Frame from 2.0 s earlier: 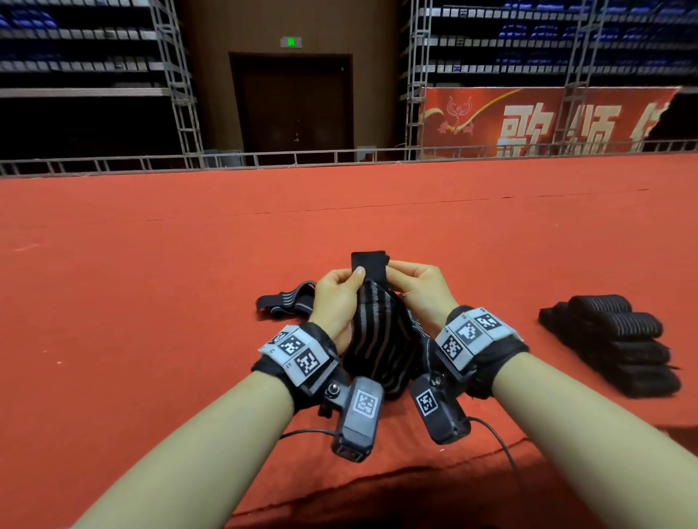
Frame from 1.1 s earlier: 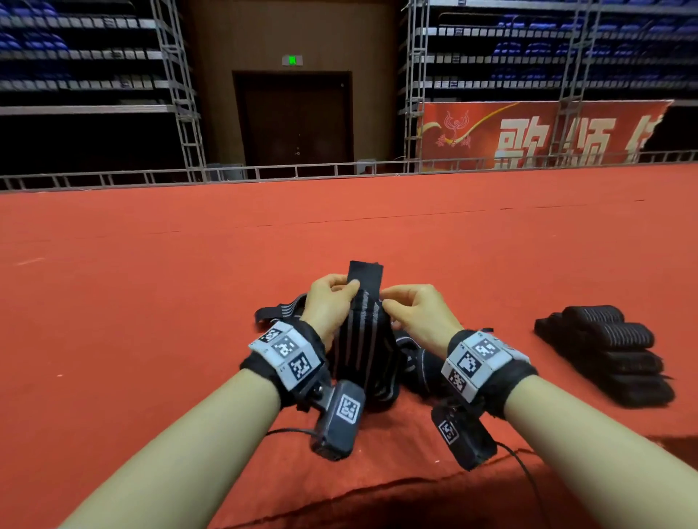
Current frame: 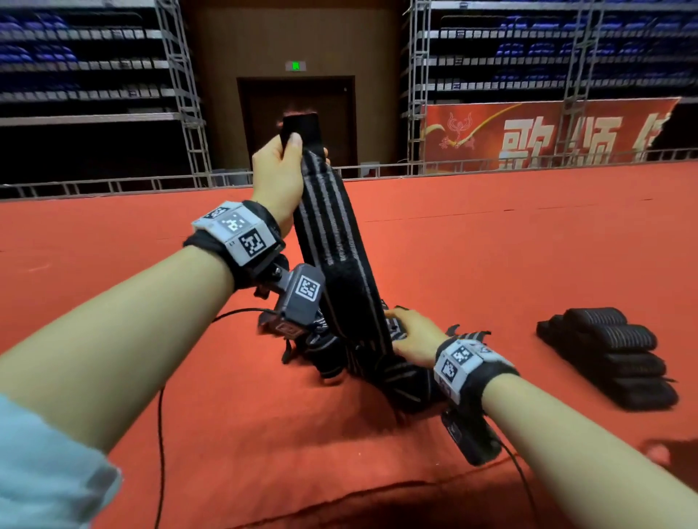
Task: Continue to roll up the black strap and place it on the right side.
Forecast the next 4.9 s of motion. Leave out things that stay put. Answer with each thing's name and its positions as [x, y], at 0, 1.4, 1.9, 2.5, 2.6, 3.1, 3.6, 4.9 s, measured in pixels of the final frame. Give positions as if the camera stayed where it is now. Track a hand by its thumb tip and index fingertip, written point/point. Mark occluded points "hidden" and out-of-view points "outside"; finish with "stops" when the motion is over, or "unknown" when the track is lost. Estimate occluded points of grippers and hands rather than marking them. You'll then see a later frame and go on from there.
black strap with grey stripes: [344, 273] [364, 359] [359, 365] [317, 273] [325, 302] [348, 342] [357, 350] [347, 256]
left hand: [297, 137]/[318, 151] [347, 245]/[365, 254] [302, 243]/[324, 245] [283, 75]/[312, 96] [307, 114]/[332, 126] [318, 168]/[351, 176] [316, 172]/[355, 195] outside/[322, 18]
right hand: [378, 347]/[376, 320] [355, 237]/[359, 219] [370, 237]/[377, 237] [324, 80]/[324, 69] [320, 107]/[318, 100] [337, 162]/[337, 160] [348, 180]/[348, 178] outside/[326, 20]

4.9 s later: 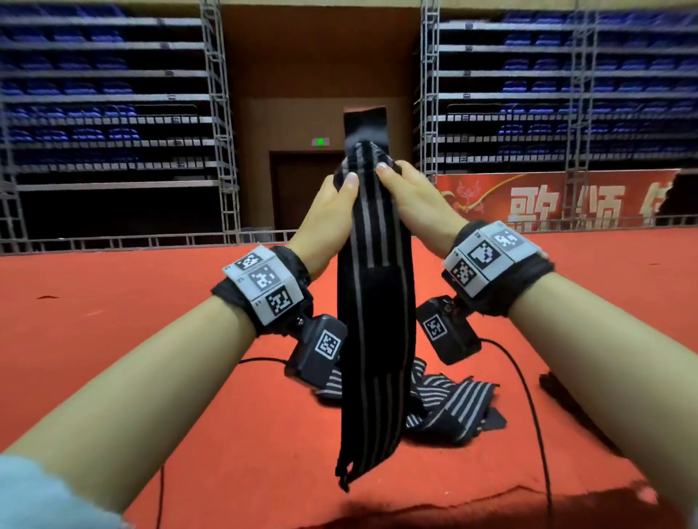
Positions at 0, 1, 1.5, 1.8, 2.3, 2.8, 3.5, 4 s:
black strap with grey stripes: [375, 305] [383, 427] [380, 446] [388, 445] [382, 447] [380, 429] [379, 420] [378, 418]
left hand: [356, 169]/[364, 172] [362, 356]/[375, 346] [349, 374]/[370, 366] [359, 374]/[366, 357] [371, 395]/[373, 387] [370, 399]/[373, 380] [358, 366]/[362, 358] [353, 371]/[364, 361]
right hand: [376, 164]/[367, 174] [389, 356]/[378, 343] [382, 367]/[371, 385] [379, 388]/[376, 385] [376, 399]/[374, 407] [382, 403]/[373, 396] [376, 403]/[367, 407] [383, 379]/[366, 389]

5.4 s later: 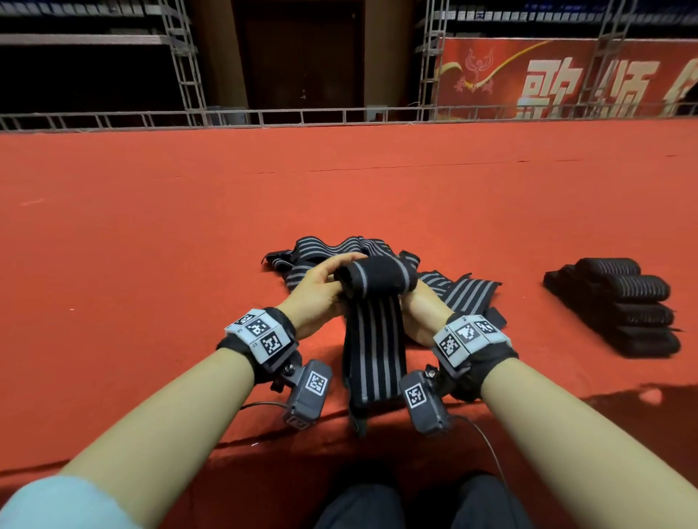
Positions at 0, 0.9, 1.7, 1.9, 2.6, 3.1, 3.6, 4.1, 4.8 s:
black strap with grey stripes: [376, 300] [372, 297] [400, 277] [447, 270] [550, 280] [543, 274] [543, 277] [539, 285] [539, 285]
left hand: [353, 286]/[366, 259] [371, 291]/[368, 274] [378, 256]/[390, 250] [438, 261]/[435, 262] [538, 284]/[512, 291] [530, 280]/[506, 283] [500, 266]/[512, 267] [397, 319]/[399, 301] [350, 286]/[353, 273]
right hand: [373, 277]/[361, 282] [374, 284]/[367, 268] [407, 276]/[396, 274] [449, 272]/[440, 267] [552, 297]/[561, 281] [549, 308]/[528, 299] [549, 291]/[532, 287] [439, 307]/[471, 320] [461, 273]/[458, 284]

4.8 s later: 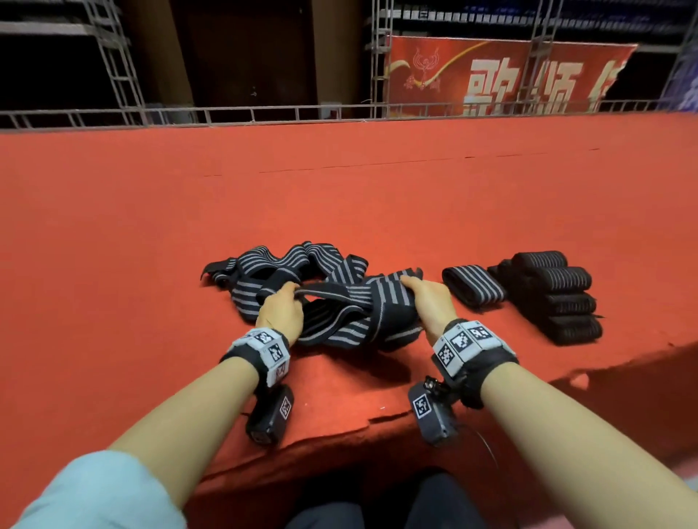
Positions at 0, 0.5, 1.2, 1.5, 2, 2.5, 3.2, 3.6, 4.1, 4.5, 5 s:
black strap with grey stripes: [327, 311] [253, 262] [245, 285] [264, 266] [286, 300] [293, 306] [287, 301] [290, 303] [294, 303] [289, 282] [303, 165]
loose black striped strap: [390, 308] [371, 303] [379, 329] [369, 378] stops
left hand: [291, 299]/[295, 284] [204, 244]/[213, 238] [212, 191]/[210, 185] [250, 162]/[242, 162] [253, 267]/[264, 213] [263, 221]/[284, 233] [282, 215]/[299, 215] [288, 223]/[305, 220] [293, 224]/[309, 221] [303, 225]/[297, 199] outside
right hand: [401, 277]/[399, 289] [418, 276]/[409, 281] [403, 279]/[417, 255] [293, 271]/[317, 238] [301, 262]/[323, 231] [345, 242]/[340, 238] [286, 213]/[287, 212] [293, 212]/[300, 212] [299, 212]/[306, 207] [296, 155]/[301, 146] outside

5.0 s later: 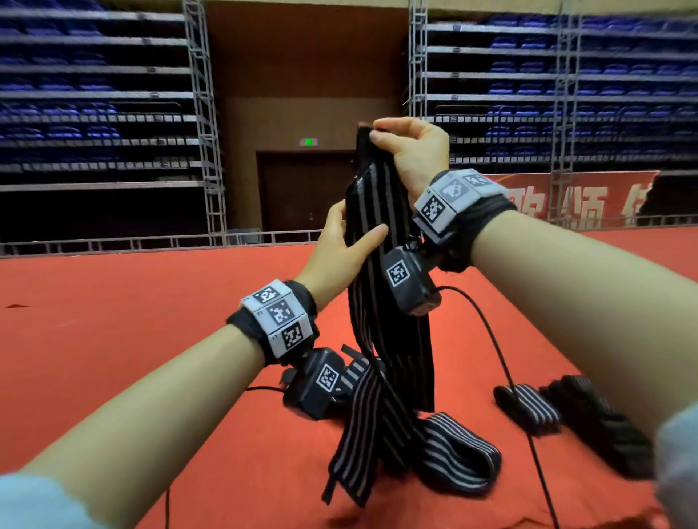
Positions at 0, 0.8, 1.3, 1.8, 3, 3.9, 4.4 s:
black strap with grey stripes: [387, 311] [367, 339] [352, 351] [368, 389] [373, 379] [368, 465] [372, 493]
left hand: [382, 226]/[363, 203] [351, 226]/[355, 217] [346, 259]/[353, 251] [351, 284]/[363, 288] [368, 263]/[364, 243] [361, 392]/[360, 385] [364, 450]/[364, 428]
right hand: [370, 139]/[373, 129] [388, 440]/[396, 446] [402, 288]/[398, 297] [381, 293]/[368, 283] [370, 262]/[354, 263] [373, 408]/[369, 402] [372, 460]/[364, 453]

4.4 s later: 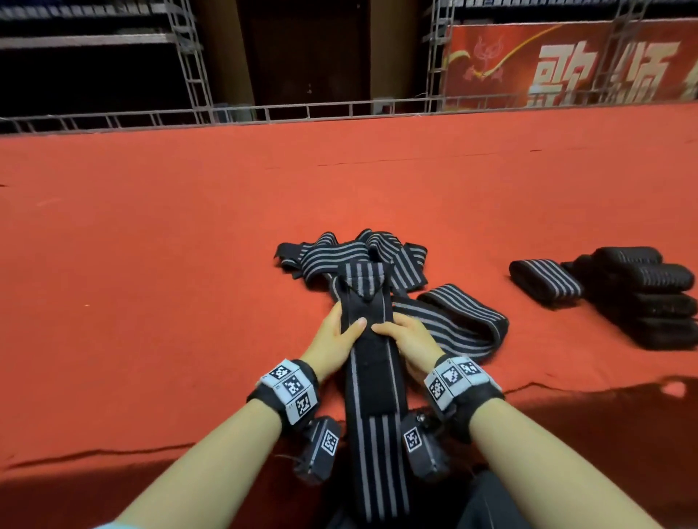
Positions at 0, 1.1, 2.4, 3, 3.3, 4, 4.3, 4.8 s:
black strap with grey stripes: [371, 360] [374, 382] [381, 369] [392, 386] [383, 385] [384, 371] [380, 367] [376, 358]
left hand: [363, 321]/[364, 300] [349, 352]/[371, 336] [375, 357]/[372, 344] [363, 346]/[387, 359] [363, 358]/[362, 347] [379, 367]/[366, 346] [371, 364]/[365, 344] [365, 366]/[365, 339]
right hand: [372, 330]/[364, 323] [400, 331]/[369, 349] [390, 362]/[381, 345] [397, 367]/[398, 353] [409, 363]/[400, 340] [389, 368]/[380, 346] [388, 374]/[379, 349] [391, 366]/[383, 368]

